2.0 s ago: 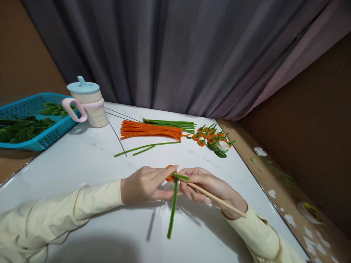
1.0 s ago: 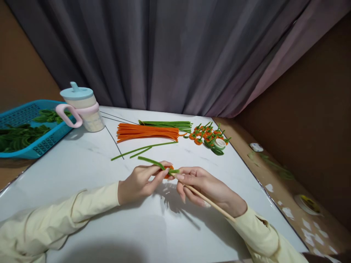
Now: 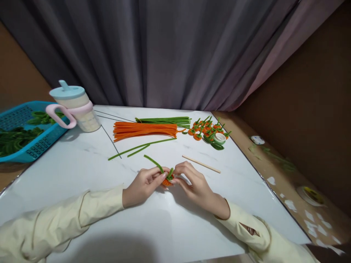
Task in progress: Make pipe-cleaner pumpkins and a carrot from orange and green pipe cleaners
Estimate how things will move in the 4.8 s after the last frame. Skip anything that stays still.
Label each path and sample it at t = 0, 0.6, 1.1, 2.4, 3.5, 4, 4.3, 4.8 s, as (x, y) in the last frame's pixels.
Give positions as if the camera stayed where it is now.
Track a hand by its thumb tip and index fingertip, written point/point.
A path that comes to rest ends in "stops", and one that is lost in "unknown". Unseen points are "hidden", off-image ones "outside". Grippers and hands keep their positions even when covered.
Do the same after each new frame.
orange pipe-cleaner pumpkin with green stem: (167, 180) (169, 180) (170, 178) (170, 181) (168, 192) (170, 181) (172, 179) (173, 184)
left hand: (168, 175)/(173, 174) (167, 179)/(175, 175) (165, 183)/(176, 170) (170, 178)/(173, 176) (177, 186)/(172, 193) (166, 182)/(178, 175) (165, 188)/(182, 175) (168, 181)/(175, 178)
right hand: (174, 178)/(173, 179) (174, 177)/(174, 181) (175, 178)/(176, 180) (174, 180)/(178, 183) (173, 204)/(175, 209) (184, 175)/(181, 181) (176, 178)/(177, 187) (178, 176)/(178, 186)

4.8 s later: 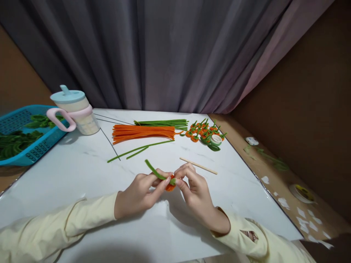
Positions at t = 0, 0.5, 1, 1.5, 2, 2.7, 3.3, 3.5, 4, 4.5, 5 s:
orange pipe-cleaner pumpkin with green stem: (171, 183) (167, 171) (166, 171) (166, 175) (167, 177) (167, 173) stops
left hand: (166, 180)/(173, 178) (171, 168)/(169, 170) (167, 168)/(166, 167) (168, 171)/(165, 170) (169, 172)/(168, 173) (168, 171)/(167, 169) (168, 173)/(166, 167) (169, 175)/(166, 169) (165, 178)/(167, 178) (166, 176)/(170, 168) (165, 167)/(167, 163)
right hand: (175, 176)/(176, 185) (171, 171)/(171, 177) (172, 174)/(169, 164) (165, 181)/(167, 173) (162, 182)/(173, 176) (172, 171)/(170, 175) (174, 172)/(169, 173) (175, 172)/(171, 173) (171, 173)/(172, 176) (171, 170)/(174, 173) (180, 178)/(168, 171)

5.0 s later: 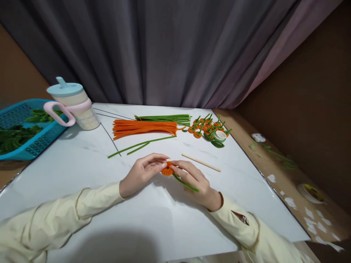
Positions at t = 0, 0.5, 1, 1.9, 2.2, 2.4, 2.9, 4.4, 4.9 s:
orange pipe-cleaner pumpkin with green stem: (168, 169) (168, 165) (170, 166) (166, 166) (166, 166) (166, 165) (166, 167) (167, 177) (167, 172)
wooden stick: (201, 163) (201, 163) (201, 163) (201, 163) (201, 163) (201, 163) (201, 163) (201, 163) (187, 155)
left hand: (166, 165)/(168, 159) (167, 167)/(167, 155) (168, 165)/(174, 163) (166, 161)/(170, 161) (166, 163)/(169, 161) (166, 166)/(169, 160) (168, 170)/(170, 159) (167, 174)/(168, 174) (166, 170)/(169, 167)
right hand: (182, 175)/(170, 169) (180, 174)/(175, 164) (181, 168)/(174, 167) (178, 164)/(173, 165) (178, 164)/(175, 166) (179, 165)/(176, 168) (182, 167)/(177, 171) (174, 169)/(176, 172) (196, 160)/(190, 161)

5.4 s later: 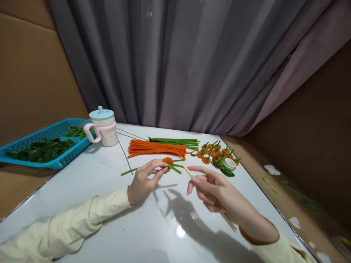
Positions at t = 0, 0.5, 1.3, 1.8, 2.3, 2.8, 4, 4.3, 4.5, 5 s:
orange pipe-cleaner pumpkin with green stem: (168, 163) (168, 164) (168, 166) (170, 168) (170, 167) (174, 178) (176, 185) stops
wooden stick: (210, 197) (194, 199) (192, 199) (195, 206) (188, 166) (237, 195) (192, 190) (192, 195) (193, 192) (196, 187)
left hand: (164, 170)/(167, 166) (163, 174)/(172, 171) (165, 177)/(173, 173) (167, 173)/(171, 171) (171, 166)/(169, 165) (171, 181)/(177, 179) (174, 182)/(174, 180) (175, 184)/(177, 181) (176, 185)/(179, 179) (174, 187)/(175, 183)
right hand: (191, 176)/(186, 169) (178, 177)/(171, 166) (177, 174)/(172, 164) (179, 175)/(176, 181) (204, 176)/(189, 166) (187, 182)/(187, 181) (191, 193)/(208, 208) (191, 196)/(207, 213) (191, 195)/(207, 212) (194, 189)/(202, 204)

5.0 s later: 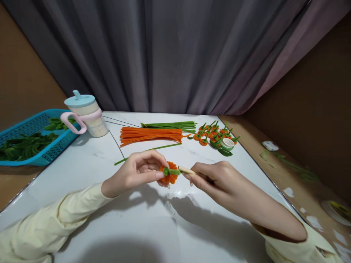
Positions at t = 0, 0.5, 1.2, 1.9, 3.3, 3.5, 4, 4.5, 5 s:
orange pipe-cleaner pumpkin with green stem: (169, 173) (169, 169) (169, 172) (163, 155) (167, 167) (166, 166) (163, 166) (164, 166) (163, 169)
wooden stick: (190, 172) (187, 175) (191, 170) (191, 185) (229, 187) (223, 181) (211, 170) (220, 179) hidden
left hand: (165, 174)/(167, 169) (170, 169)/(168, 164) (169, 169)/(168, 167) (160, 163)/(163, 159) (165, 175)/(170, 176) (165, 173)/(170, 173) (167, 156)/(174, 163) (167, 160)/(174, 161) (166, 161)/(175, 165)
right hand: (188, 173)/(197, 188) (185, 178)/(201, 193) (193, 171)/(193, 177) (171, 162)/(168, 172) (182, 175)/(172, 178) (184, 179)/(171, 176) (178, 171)/(173, 167) (182, 172)/(171, 164) (185, 172)/(178, 172)

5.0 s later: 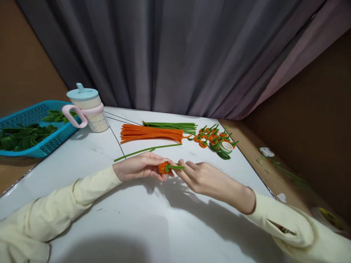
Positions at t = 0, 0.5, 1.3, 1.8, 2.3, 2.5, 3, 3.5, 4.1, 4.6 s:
orange pipe-cleaner pumpkin with green stem: (165, 168) (162, 175) (168, 176) (169, 176) (170, 177) (168, 176) (168, 183) (166, 181) (168, 186) (168, 186)
wooden stick: hidden hidden hidden hidden hidden hidden (184, 195) (191, 174) (180, 198) (203, 183)
left hand: (168, 160)/(176, 165) (168, 167)/(170, 180) (171, 175)/(182, 171) (172, 181)/(180, 175) (173, 177)/(179, 175) (171, 172)/(177, 174) (175, 170)/(170, 186) (175, 167)/(171, 186) (178, 173)/(172, 190) (177, 176)/(172, 187)
right hand: (186, 173)/(179, 172) (182, 180)/(177, 181) (188, 189)/(182, 190) (194, 188)/(180, 186) (180, 183)/(177, 181) (179, 181)/(182, 177) (177, 190)/(170, 189) (191, 186)/(185, 182) (174, 196)/(169, 191) (176, 196)/(172, 188)

